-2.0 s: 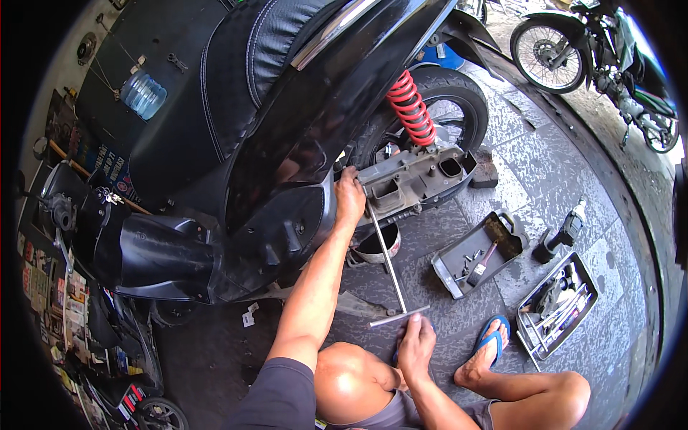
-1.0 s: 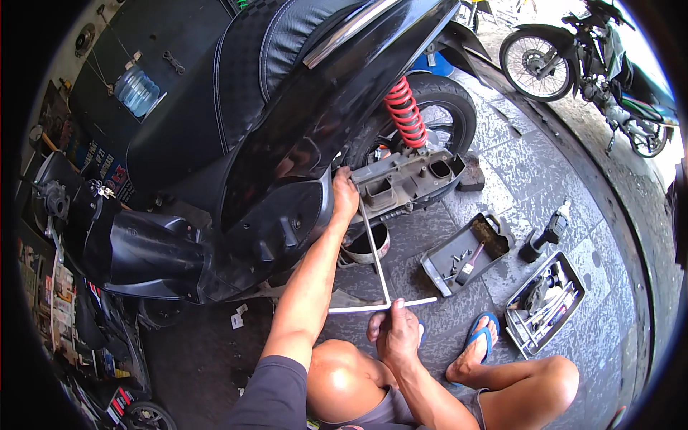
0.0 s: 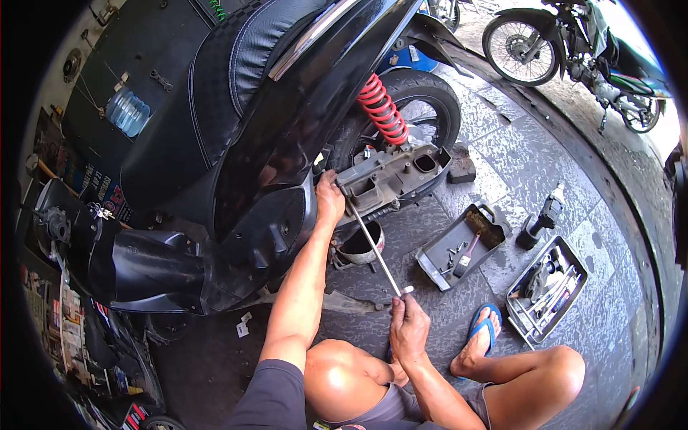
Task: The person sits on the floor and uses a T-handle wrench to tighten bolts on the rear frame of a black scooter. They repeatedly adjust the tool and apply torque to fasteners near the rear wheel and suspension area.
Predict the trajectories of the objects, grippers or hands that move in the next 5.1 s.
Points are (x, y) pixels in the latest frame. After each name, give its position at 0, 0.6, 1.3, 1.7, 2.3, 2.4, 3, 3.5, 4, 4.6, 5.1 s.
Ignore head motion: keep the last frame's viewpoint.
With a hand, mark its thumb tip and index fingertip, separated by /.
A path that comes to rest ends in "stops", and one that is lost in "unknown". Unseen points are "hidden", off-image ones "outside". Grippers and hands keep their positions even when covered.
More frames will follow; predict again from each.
left hand: (332, 184)/(332, 170) (335, 189)/(331, 173) (394, 258)/(396, 274) (397, 258)/(397, 273) (396, 254)/(397, 268) (397, 255)/(398, 268) (400, 252)/(400, 265) (397, 248)/(399, 262) (396, 245)/(398, 259) (395, 243)/(397, 257) (391, 237)/(394, 252)
right hand: (397, 300)/(400, 297) (401, 295)/(382, 309) (390, 322)/(384, 308) (399, 308)/(419, 289) (410, 297)/(407, 306) (406, 298)/(412, 299) (417, 286)/(409, 305) (422, 284)/(406, 308) (418, 283)/(406, 308) (415, 292)/(417, 299) (428, 274)/(435, 268)

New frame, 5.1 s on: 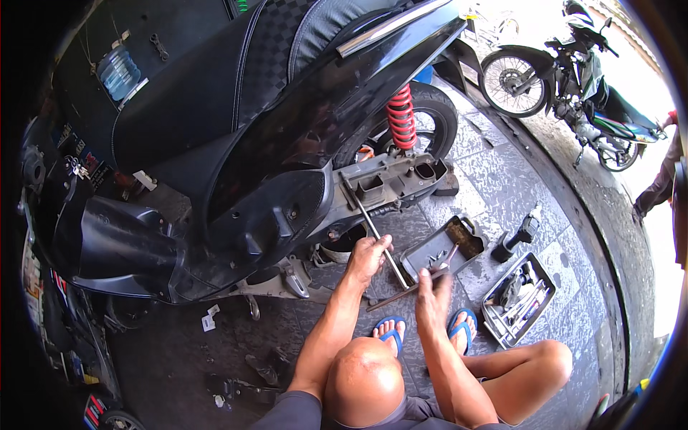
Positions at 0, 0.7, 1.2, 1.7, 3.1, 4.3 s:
steel T-handle wrench: (376, 234) (374, 234) (378, 239) (377, 234) (376, 238) (389, 222)
left hand: (388, 236)/(389, 251) (383, 230)/(384, 245) (379, 222)/(381, 238) (379, 218)/(381, 235) (366, 213)/(372, 229) (472, 244)/(452, 248)
right hand: (427, 271)/(431, 267) (427, 275)/(440, 256) (405, 261)/(405, 260) (394, 283)/(400, 251) (383, 275)/(395, 262) (404, 275)/(384, 273)

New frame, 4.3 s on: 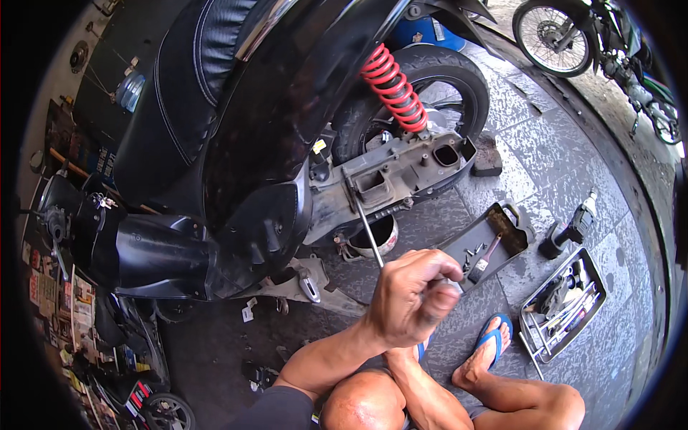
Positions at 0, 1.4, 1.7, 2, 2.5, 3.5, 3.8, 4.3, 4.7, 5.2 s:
steel T-handle wrench: (372, 240) (464, 303) (594, 326) (589, 314) (562, 316) hidden hidden hidden hidden hidden
small steel bolt: hidden hidden hidden hidden hidden (460, 182) (439, 140) (436, 141) (431, 136) (431, 136)
left hand: (457, 295)/(450, 279) (400, 248)/(409, 259) (448, 255)/(445, 256) (454, 265)/(448, 262) (468, 265)/(460, 262) (419, 260)/(427, 259) (354, 237)/(354, 231) (316, 212)/(306, 204) (301, 207)/(290, 201) (299, 208)/(288, 206)
right hand: (397, 300)/(382, 290) (501, 339)/(493, 356) (618, 343)/(610, 364) (585, 345)/(581, 354) (540, 350)/(554, 339) (465, 192)/(463, 183) (450, 145)/(448, 140) (448, 150)/(447, 142) (438, 196)/(435, 184) (409, 217)/(401, 200)

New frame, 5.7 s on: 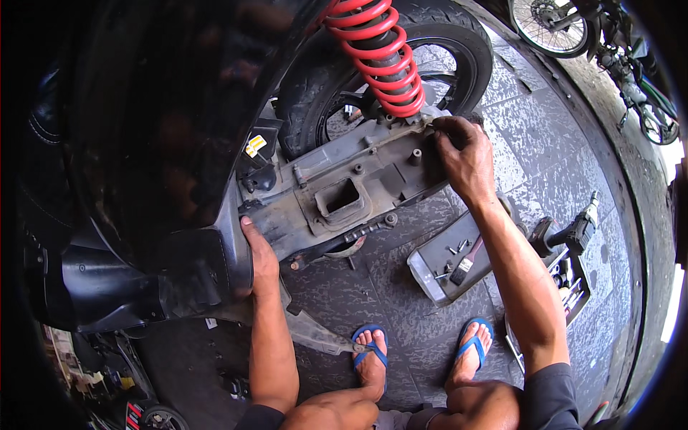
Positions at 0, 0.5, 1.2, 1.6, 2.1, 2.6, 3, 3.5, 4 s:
steel T-handle wrench: hidden hidden (558, 310) (558, 310) (558, 310) (558, 310) (558, 310) (561, 311) (610, 310)
left hand: (243, 219)/(231, 215) (247, 223)/(235, 227) (225, 207)/(213, 202) (224, 205)/(212, 199) (231, 203)/(209, 206) (236, 204)/(208, 210) (286, 228)/(232, 219) (320, 231)/(281, 210) (472, 267)/(466, 249)
right hand: (440, 136)/(438, 127) (433, 133)/(440, 131) (416, 130)/(428, 127) (452, 185)/(464, 175) (530, 319)/(537, 318) (537, 333)/(545, 331) (528, 323)/(530, 325) (529, 324)/(529, 328) (599, 342)/(584, 314)

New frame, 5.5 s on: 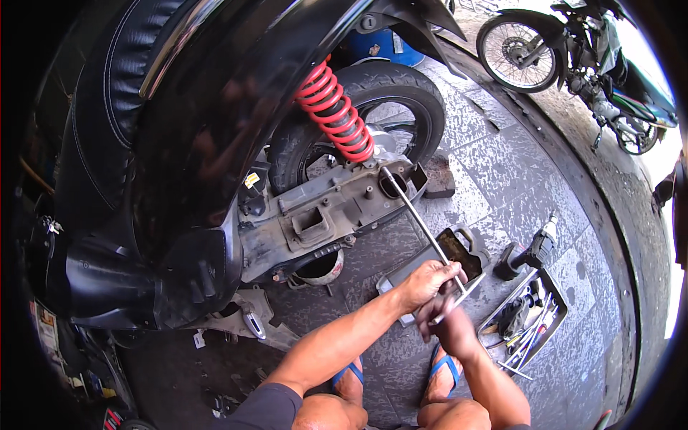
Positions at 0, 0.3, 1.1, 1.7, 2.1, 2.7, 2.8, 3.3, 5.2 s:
steel T-handle wrench: (429, 235) (425, 235) (428, 235) (429, 235) (428, 236) (420, 219) (424, 221) (425, 239) (539, 327)
left hand: (457, 265)/(464, 283) (458, 265)/(460, 284) (450, 250)/(452, 264) (449, 251)/(453, 265) (443, 245)/(453, 261) (458, 265)/(454, 241) (496, 308)/(490, 258) (502, 324)/(493, 299) (422, 276)/(417, 275)
right hand: (440, 308)/(422, 310) (453, 325)/(446, 300) (422, 356)/(413, 354) (420, 349)/(415, 343) (469, 314)/(465, 295) (444, 276)/(458, 259) (441, 276)/(454, 261) (454, 296)/(454, 294) (523, 364)/(526, 368)

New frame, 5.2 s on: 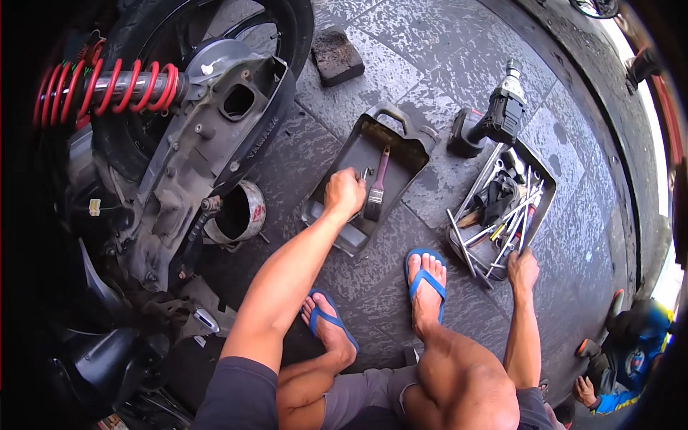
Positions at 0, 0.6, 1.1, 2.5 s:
steel T-handle wrench: (527, 213) (525, 250) (396, 187) (338, 157)
small steel bolt: (363, 176) (364, 152) (327, 130) (275, 117)
left hand: (361, 180)/(355, 180) (355, 151)/(361, 165) (328, 125)/(333, 130) (274, 125)/(289, 123)
right hand: (517, 254)/(523, 257) (551, 299)/(534, 295) (446, 236)/(439, 230) (410, 202)/(404, 211)

